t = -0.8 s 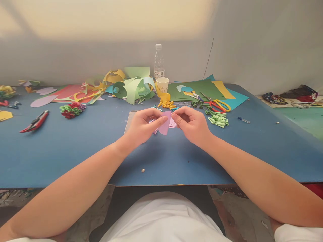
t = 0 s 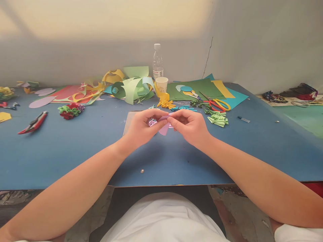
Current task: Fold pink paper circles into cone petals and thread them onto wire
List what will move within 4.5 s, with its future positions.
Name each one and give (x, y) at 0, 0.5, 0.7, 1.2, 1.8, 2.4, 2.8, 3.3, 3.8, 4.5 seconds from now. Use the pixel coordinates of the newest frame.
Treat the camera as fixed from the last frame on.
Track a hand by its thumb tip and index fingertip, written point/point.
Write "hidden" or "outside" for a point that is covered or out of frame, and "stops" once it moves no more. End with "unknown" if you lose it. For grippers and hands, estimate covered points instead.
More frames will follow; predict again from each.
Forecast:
pink paper circle: (165, 125) (165, 126) (165, 126) (165, 127) (165, 130) (166, 128) (164, 128) (162, 126) (158, 114) (166, 114)
left hand: (169, 121)/(170, 117) (169, 122)/(170, 118) (168, 122)/(169, 116) (170, 122)/(171, 117) (171, 125)/(171, 121) (170, 122)/(171, 117) (168, 119)/(166, 125) (164, 114)/(163, 120) (153, 103)/(153, 106) (164, 114)/(162, 116)
right hand: (168, 119)/(168, 121) (169, 119)/(171, 123) (177, 111)/(179, 118) (169, 119)/(171, 124) (170, 121)/(172, 125) (170, 120)/(172, 126) (168, 124)/(170, 128) (167, 125)/(173, 131) (170, 123)/(174, 129) (171, 115)/(176, 119)

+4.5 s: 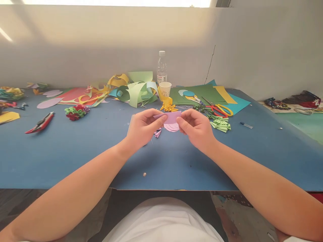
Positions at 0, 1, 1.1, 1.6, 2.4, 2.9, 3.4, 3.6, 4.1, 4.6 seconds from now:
left hand: (168, 118)/(166, 120) (173, 125)/(171, 117) (173, 125)/(171, 116) (171, 125)/(170, 115) (171, 127)/(173, 122) (172, 125)/(168, 124) (171, 123)/(170, 119) (171, 122)/(170, 119) (169, 123)/(170, 118) (170, 123)/(166, 113)
right hand: (176, 119)/(181, 123) (173, 123)/(177, 118) (172, 125)/(176, 117) (173, 124)/(177, 114) (170, 127)/(170, 120) (170, 123)/(169, 121) (171, 122)/(173, 124) stops

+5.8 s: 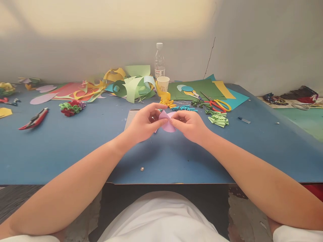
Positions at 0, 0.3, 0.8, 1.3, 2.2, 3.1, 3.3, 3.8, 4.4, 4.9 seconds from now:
pink paper circle: (166, 120) (164, 119) (162, 117) (161, 116) (167, 115) (173, 122) (173, 119) (169, 119) (166, 115) (164, 116)
left hand: (168, 121)/(168, 110) (169, 120)/(167, 123) (168, 115)/(165, 122) (170, 122)/(166, 126) (174, 124)/(171, 129) (178, 130)/(177, 134) (177, 129)/(177, 130) (174, 126)/(170, 119) (165, 114)/(162, 108) (167, 116)/(163, 110)
right hand: (171, 122)/(172, 127) (169, 120)/(170, 126) (168, 121)/(171, 127) (168, 121)/(176, 127) (170, 120)/(171, 123) (180, 112)/(172, 113) (180, 116)/(172, 112) (171, 111)/(179, 117) (167, 121)/(170, 110) (168, 119)/(166, 119)

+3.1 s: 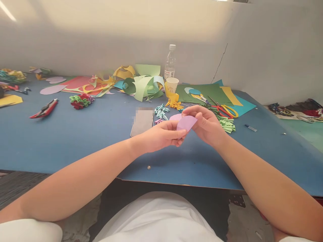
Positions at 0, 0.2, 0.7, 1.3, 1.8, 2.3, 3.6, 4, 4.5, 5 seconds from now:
pink paper circle: (186, 124) (186, 121) (181, 120) (178, 116) (176, 117) (177, 122) (179, 126) (179, 124) stops
left hand: (192, 132)/(189, 135) (190, 130)/(188, 131) (186, 127)/(182, 120) (178, 115)/(174, 108) (180, 117)/(175, 111) (183, 122)/(174, 123) (179, 126)/(179, 124) (180, 122)/(179, 121) (177, 124)/(179, 120) (179, 122)/(179, 121)
right hand: (196, 115)/(185, 115) (195, 118)/(185, 113) (185, 113)/(190, 119) (180, 122)/(182, 111) (180, 120)/(177, 120) (179, 123)/(178, 125) (179, 124)/(178, 122) (181, 122)/(179, 122) (182, 121)/(179, 121) (178, 125)/(180, 117)

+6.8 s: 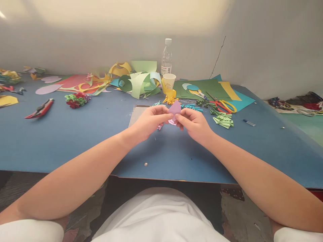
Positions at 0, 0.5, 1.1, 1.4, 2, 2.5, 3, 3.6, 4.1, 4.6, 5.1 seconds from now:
pink paper circle: (175, 110) (172, 112) (173, 111) (173, 113) (173, 112) (170, 111) (171, 116) (173, 120) (173, 119) (168, 120) (168, 122)
left hand: (175, 116)/(172, 119) (175, 115)/(174, 116) (174, 113)/(172, 117) (174, 113)/(172, 118) (172, 114)/(169, 117) (171, 112)/(170, 116) (172, 123)/(175, 123) (175, 128)/(170, 130) (172, 122)/(166, 128) (173, 124)/(162, 129) (173, 127)/(164, 130)
right hand: (174, 115)/(176, 122) (178, 113)/(178, 117) (174, 118)/(176, 109) (173, 119)/(175, 110) (176, 118)/(174, 110) (176, 117)/(175, 111) (173, 120)/(172, 116) (174, 122)/(180, 125) (177, 123)/(180, 127) (174, 122)/(174, 125) (174, 124)/(174, 130)

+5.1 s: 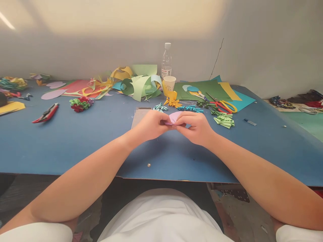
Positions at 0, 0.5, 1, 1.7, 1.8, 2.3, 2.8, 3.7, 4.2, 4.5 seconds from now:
pink paper circle: (170, 123) (173, 120) (162, 101) (159, 100) (159, 100) (157, 98) (169, 109) (172, 111) (172, 115) (171, 115)
thin metal needle: (156, 136) (156, 136) (156, 136) (155, 138) (156, 138) (154, 132) (166, 120) (172, 122) (181, 117) hidden
left hand: (175, 128)/(167, 131) (175, 122)/(176, 127) (163, 102)/(163, 108) (161, 102)/(158, 108) (161, 102)/(158, 108) (158, 100)/(159, 103) (171, 111)/(168, 114) (178, 118)/(176, 119) (177, 123)/(175, 124) (176, 124)/(175, 123)
right hand: (176, 125)/(176, 131) (178, 119)/(177, 125) (160, 142)/(160, 140) (154, 145)/(151, 137) (154, 146)/(151, 138) (164, 132)/(159, 137) (167, 121)/(170, 118) (176, 116)/(175, 120) (175, 121)/(176, 120) (175, 120)/(176, 121)

